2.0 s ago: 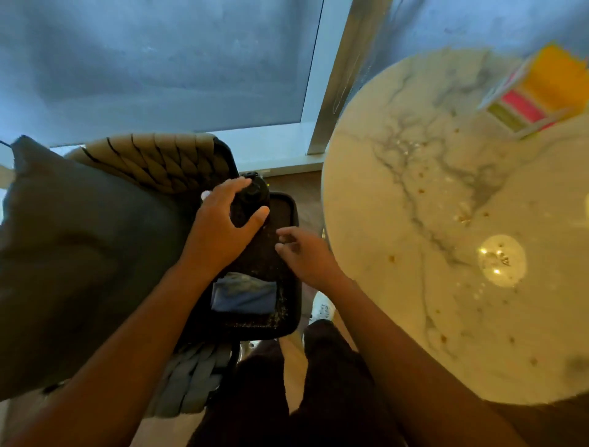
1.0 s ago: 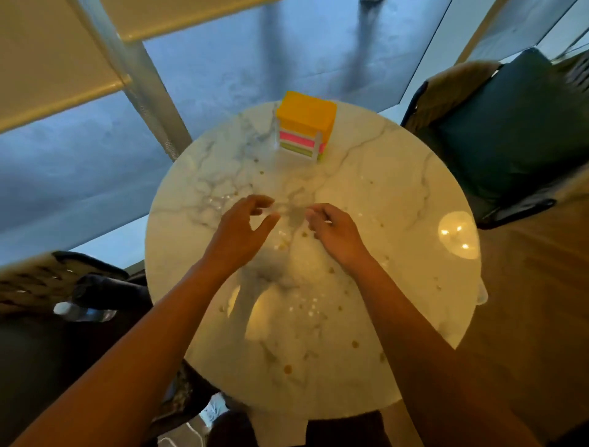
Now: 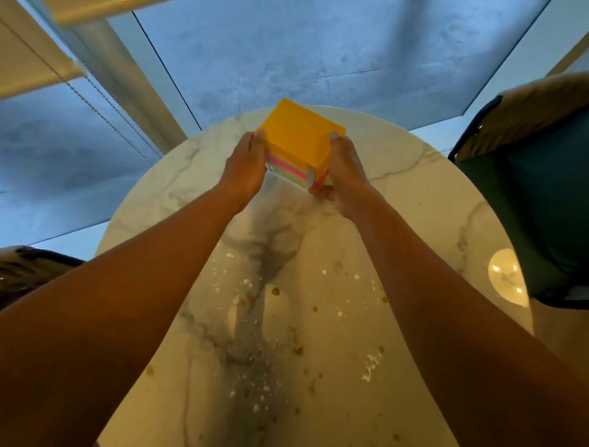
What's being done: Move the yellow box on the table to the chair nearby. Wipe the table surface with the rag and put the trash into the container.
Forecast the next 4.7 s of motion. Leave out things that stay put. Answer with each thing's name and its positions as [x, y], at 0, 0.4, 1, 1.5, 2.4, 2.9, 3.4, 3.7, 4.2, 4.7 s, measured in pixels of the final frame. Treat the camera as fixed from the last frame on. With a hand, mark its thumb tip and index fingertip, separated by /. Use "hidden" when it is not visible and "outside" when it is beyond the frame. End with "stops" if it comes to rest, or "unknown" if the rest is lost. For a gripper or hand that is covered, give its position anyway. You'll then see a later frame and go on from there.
yellow box: [300, 143] [220, 174] outside outside [64, 354] stops
blue-grey rag: [114, 398] [114, 398] [114, 398] [114, 398] [114, 398] [114, 398] [114, 393] [123, 388] [100, 400] [77, 408]
left hand: [260, 130]/[269, 142] [154, 174]/[173, 169] outside outside [25, 370]/[42, 368] [14, 399]/[25, 393] [50, 421]/[39, 429] [62, 419]/[64, 412] [27, 427]/[30, 418] outside
right hand: [331, 133]/[327, 139] [260, 163]/[258, 164] outside outside/[21, 355] [74, 340]/[90, 331] [37, 377]/[91, 343] [99, 417]/[123, 397] [107, 411]/[138, 388] [72, 430]/[88, 421] outside

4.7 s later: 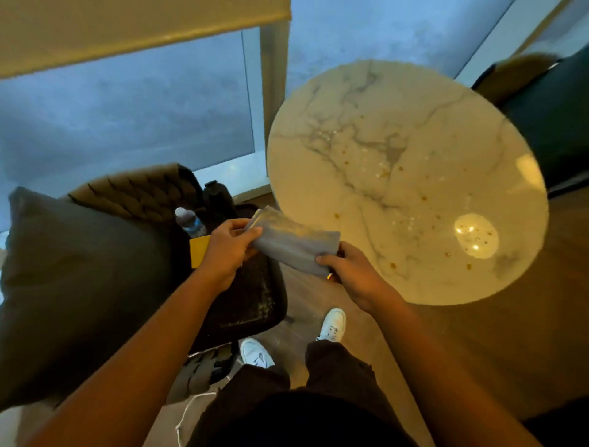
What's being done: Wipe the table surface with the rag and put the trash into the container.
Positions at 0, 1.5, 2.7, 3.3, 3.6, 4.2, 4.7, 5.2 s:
blue-grey rag: [293, 243] [532, 208] [459, 192] [514, 162] [491, 163] [462, 176] [478, 142] [461, 141]
left hand: [259, 227]/[255, 224] [503, 178]/[498, 173] [440, 169]/[438, 163] [449, 160]/[448, 154] [446, 163]/[445, 157] [447, 162]/[442, 157] [471, 147]/[465, 141] [484, 132]/[469, 119]
right hand: [317, 260]/[319, 253] [536, 206]/[551, 192] [462, 185]/[461, 177] [525, 155]/[525, 149] [486, 166]/[491, 149] [471, 172]/[481, 176] [479, 127]/[474, 124] [491, 124]/[484, 116]

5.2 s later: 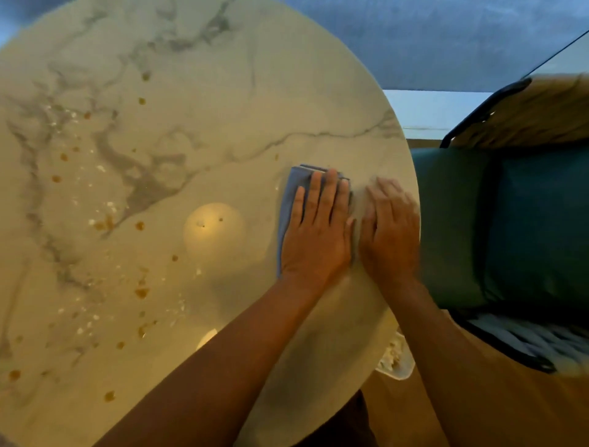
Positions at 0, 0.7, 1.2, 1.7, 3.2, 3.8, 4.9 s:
blue-grey rag: [308, 212] [230, 187] [258, 113] [200, 148] [47, 128] [114, 202] [122, 232]
left hand: [346, 217]/[336, 180] [250, 198]/[239, 167] [279, 121]/[276, 84] [181, 122]/[179, 101] outside [84, 184]/[75, 175] [168, 207]/[129, 193]
right hand: [374, 206]/[377, 183] [369, 202]/[371, 182] [364, 176]/[369, 162] [224, 140]/[227, 120] [43, 124]/[26, 100] [146, 122]/[148, 108] [196, 139]/[200, 105]

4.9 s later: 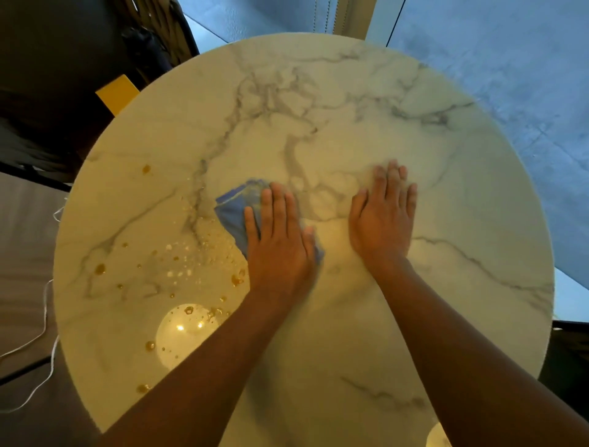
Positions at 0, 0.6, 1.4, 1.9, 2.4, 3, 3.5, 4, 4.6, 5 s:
blue-grey rag: [256, 221] [266, 225] [324, 294] [226, 282] [227, 287] [225, 256] [127, 256] [148, 152] [119, 200] [118, 285]
left hand: [303, 228]/[282, 196] [175, 244]/[175, 217] [172, 290]/[186, 259] [131, 294]/[149, 265] [94, 318]/[109, 288] [33, 290]/[40, 258] [53, 285]/[63, 255] [64, 281]/[61, 252] [49, 286]/[47, 254] [47, 290]/[44, 256]
right hand: [365, 192]/[384, 168] [248, 238]/[259, 201] [305, 299]/[335, 279] [233, 290]/[233, 262] [210, 300]/[240, 278] [215, 262]/[233, 234] [134, 270]/[130, 244] [143, 150]/[147, 142] [122, 195]/[112, 178] [116, 274]/[101, 275]

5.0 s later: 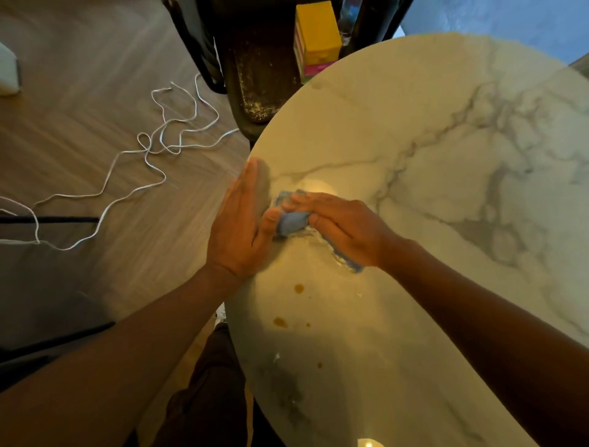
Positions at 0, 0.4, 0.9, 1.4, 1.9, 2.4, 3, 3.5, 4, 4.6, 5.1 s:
blue-grey rag: [306, 223] [437, 231] [337, 204] [371, 381] [358, 315] [341, 387] [344, 273] [404, 357] [354, 253] [377, 232] [420, 297]
left hand: [275, 203]/[254, 162] [275, 201]/[257, 164] [267, 201]/[257, 166] [262, 201]/[261, 169] [264, 201]/[262, 168] [267, 202]/[260, 169] [242, 257]/[252, 211] [262, 284]/[262, 231] [280, 283]/[259, 233] [283, 280]/[257, 243] [279, 280]/[257, 241]
right hand: [312, 214]/[291, 205] [460, 220]/[445, 222] [319, 220]/[329, 181] [385, 391]/[415, 373] [339, 318]/[379, 310] [318, 397]/[355, 383] [352, 285]/[368, 253] [396, 368]/[427, 352] [365, 266]/[366, 230] [373, 240]/[386, 213] [424, 306]/[439, 275]

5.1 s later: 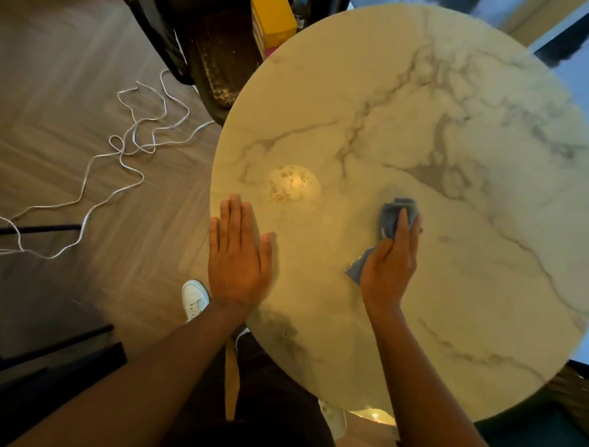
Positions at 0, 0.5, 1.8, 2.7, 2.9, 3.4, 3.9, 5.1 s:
blue-grey rag: [387, 232] [327, 180] [237, 199] [209, 205] [218, 206] [273, 153] [193, 214] [190, 225]
left hand: [264, 234]/[240, 203] [262, 231]/[240, 203] [178, 186]/[211, 168] [188, 184]/[215, 169] [184, 188]/[213, 172] [185, 192]/[214, 176] [198, 203]/[217, 191] [197, 214]/[216, 197]
right hand: [390, 239]/[400, 212] [327, 187]/[329, 162] [254, 195]/[235, 175] [231, 204]/[215, 186] [237, 205]/[216, 183] [278, 153]/[279, 121] [204, 204]/[192, 188] [204, 208]/[185, 202]

